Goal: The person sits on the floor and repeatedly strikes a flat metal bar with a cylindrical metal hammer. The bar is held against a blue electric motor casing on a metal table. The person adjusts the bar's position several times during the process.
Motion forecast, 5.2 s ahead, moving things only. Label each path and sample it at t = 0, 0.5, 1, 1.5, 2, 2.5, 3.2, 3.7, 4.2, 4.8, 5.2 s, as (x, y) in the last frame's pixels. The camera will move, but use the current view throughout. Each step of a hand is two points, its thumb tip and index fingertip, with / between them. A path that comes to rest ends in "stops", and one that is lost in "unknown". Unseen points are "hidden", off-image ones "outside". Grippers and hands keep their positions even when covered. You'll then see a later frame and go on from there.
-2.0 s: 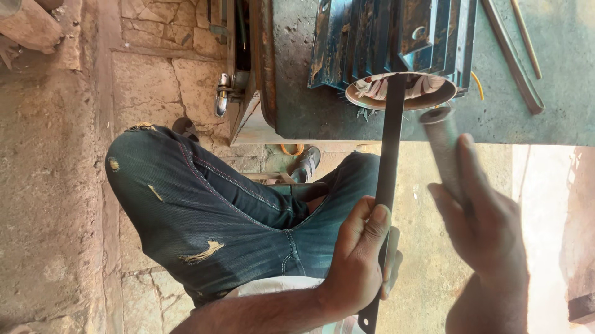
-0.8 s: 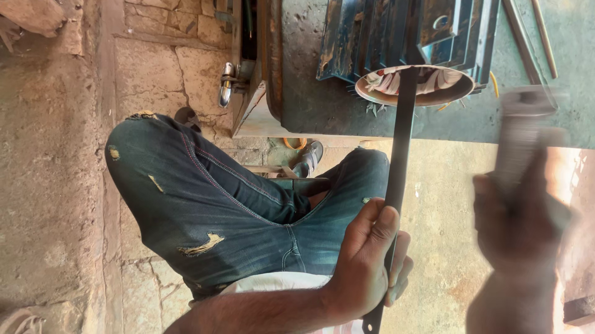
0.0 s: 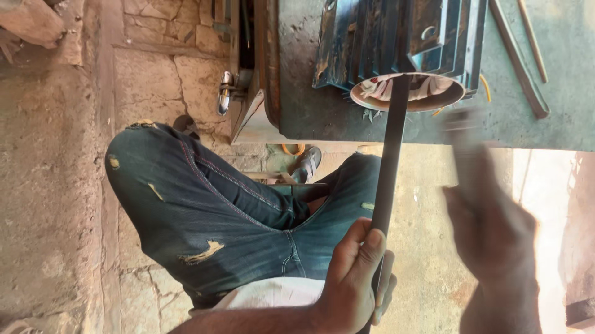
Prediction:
flat dark metal bar: (383, 209) (377, 205) (371, 234) (334, 219) (305, 228) (323, 211) (342, 195) (356, 192) (366, 193) (372, 193) (373, 193)
cylindrical metal hammer: (472, 172) (446, 185) (447, 208) (427, 196) (458, 154) (464, 151) (466, 157) (416, 188) (384, 167) (402, 173) (388, 165)
blue electric motor casing: (403, 42) (403, 42) (403, 42) (403, 42) (397, 39) (408, 22) (407, 28) stops
left hand: (378, 229)/(389, 246) (369, 238)/(378, 251) (348, 273)/(344, 265) (324, 264)/(319, 234) (299, 271)/(294, 268) (314, 255)/(315, 243) (346, 233)/(346, 220) (363, 208)/(364, 196) (373, 204)/(378, 192) (380, 206)/(382, 194) (379, 201)/(383, 191)
right hand: (439, 184)/(475, 138) (428, 198)/(466, 158) (425, 220)/(431, 195) (412, 204)/(418, 179) (416, 156)/(424, 138) (418, 154)/(428, 137) (424, 158)/(434, 139) (402, 190)/(411, 164) (375, 184)/(403, 140) (392, 184)/(422, 144) (378, 179)/(404, 134)

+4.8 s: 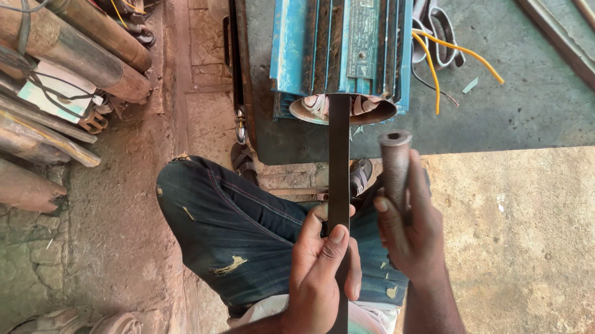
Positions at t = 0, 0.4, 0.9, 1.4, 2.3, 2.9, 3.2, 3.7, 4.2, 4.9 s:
cylindrical metal hammer: (395, 188) (372, 182) (388, 187) (404, 197) (393, 189) (431, 192) (404, 191) (426, 191) (385, 183) (379, 186)
left hand: (340, 226)/(356, 213) (342, 221)/(358, 211) (345, 222)/(360, 212) (343, 224)/(359, 214) (335, 230)/(353, 229) (332, 232)/(350, 233) (336, 235)/(355, 233) (335, 235)/(353, 235) (335, 227)/(352, 226) (332, 226)/(349, 225)
right hand: (384, 202)/(418, 156) (364, 196)/(384, 149) (377, 203)/(405, 156) (390, 207)/(427, 160) (380, 204)/(408, 157) (409, 199)/(458, 154) (393, 197)/(443, 154) (405, 195)/(457, 156) (376, 196)/(404, 149) (370, 203)/(395, 156)

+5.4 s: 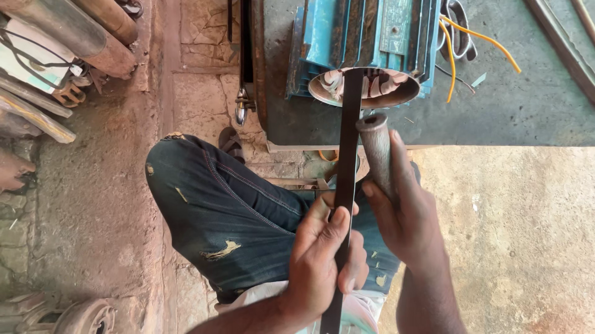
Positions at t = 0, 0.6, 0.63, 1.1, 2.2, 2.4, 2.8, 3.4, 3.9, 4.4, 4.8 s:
cylindrical metal hammer: (379, 169) (413, 179) (413, 179) (456, 177) (388, 178) (394, 180) (456, 181) (397, 178) (377, 159) (411, 178) (380, 163)
right hand: (369, 186)/(395, 138) (392, 191)/(438, 145) (393, 191)/(440, 145) (419, 181)/(451, 132) (375, 189)/(404, 144) (381, 191)/(413, 146) (417, 184)/(474, 141) (382, 193)/(414, 146) (380, 177)/(409, 130) (398, 190)/(437, 145) (373, 178)/(401, 128)

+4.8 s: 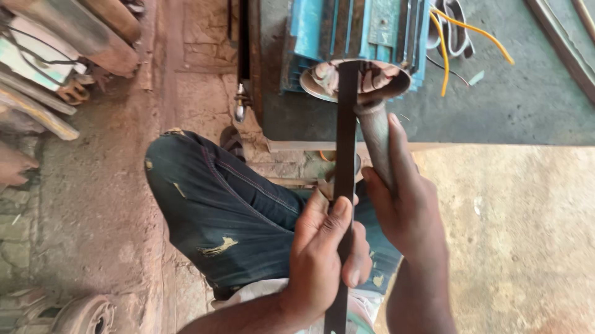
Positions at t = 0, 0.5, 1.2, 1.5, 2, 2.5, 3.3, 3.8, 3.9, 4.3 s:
cylindrical metal hammer: (377, 155) (457, 172) (449, 167) (376, 157) (399, 179) (413, 176) (426, 155) (377, 150) (380, 151) (392, 151)
left hand: (343, 198)/(360, 200) (342, 197)/(359, 196) (339, 197)/(357, 193) (336, 204)/(352, 206) (337, 202)/(350, 209) (347, 198)/(358, 203) (343, 197)/(358, 202) (341, 195)/(358, 201) (339, 195)/(357, 200) (331, 192)/(350, 194)
right hand: (371, 171)/(399, 118) (412, 179)/(426, 147) (414, 172)/(469, 124) (365, 175)/(390, 126) (382, 192)/(414, 144) (395, 187)/(435, 140) (377, 168)/(394, 129) (377, 171)/(400, 122) (378, 170)/(411, 118) (378, 168)/(405, 116)

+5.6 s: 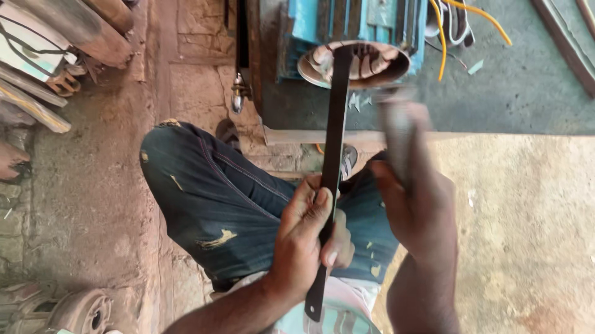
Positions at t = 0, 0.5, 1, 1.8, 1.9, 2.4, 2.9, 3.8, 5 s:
flat dark metal bar: (330, 176) (322, 184) (315, 193) (342, 190) (342, 185) (330, 173) (331, 176) (328, 162) (436, 186)
cylindrical metal hammer: (400, 150) (411, 150) (409, 161) (368, 182) (370, 177) (359, 145) (390, 126) (396, 132) (461, 185)
blue electric motor casing: (355, 25) (355, 25) (355, 25) (349, 8) (350, 7) (349, 9) outside stops
left hand: (324, 190)/(339, 190) (313, 201)/(333, 201) (306, 224)/(319, 226) (333, 234)/(338, 236) (334, 232)/(338, 231) (326, 207)/(337, 210) (324, 203)/(340, 206) (321, 171)/(343, 178) (453, 36)/outside
right hand: (370, 161)/(405, 102) (388, 164)/(430, 113) (386, 175)/(425, 130) (342, 188)/(354, 166) (343, 185)/(355, 160) (333, 155)/(350, 122) (368, 134)/(383, 95) (383, 145)/(409, 99) (429, 183)/(442, 172)

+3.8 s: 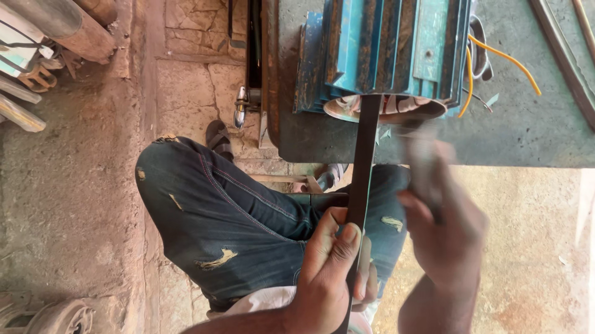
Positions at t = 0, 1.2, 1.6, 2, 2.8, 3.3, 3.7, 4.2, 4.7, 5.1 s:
flat dark metal bar: (357, 212) (455, 231) (451, 234) (443, 227) (429, 223) (429, 223) (428, 222) (426, 219) (410, 214) (380, 193)
cylindrical metal hammer: (424, 181) (480, 231) (474, 237) (462, 230) (449, 228) (450, 228) (448, 229) (447, 225) (432, 219) (409, 200)
blue electric motor casing: (388, 53) (388, 53) (422, 20) (465, 21) (502, 35) (491, 35) (487, 34) (509, 22) (514, 11) (514, 11)
left hand: (352, 223)/(371, 227) (539, 149)/(567, 55) (504, 82)/outside (471, 84)/outside (525, 81)/outside (545, 84)/outside (536, 86)/outside (564, 97)/outside (396, 240)/(384, 224) (369, 239)/(363, 222)
right hand: (408, 189)/(441, 151) (450, 229)/(461, 215) (445, 233)/(458, 220) (437, 226)/(451, 215) (422, 226)/(434, 213) (422, 226)/(436, 211) (422, 226)/(435, 211) (420, 223)/(432, 209) (404, 217)/(417, 197) (388, 203)/(398, 178)

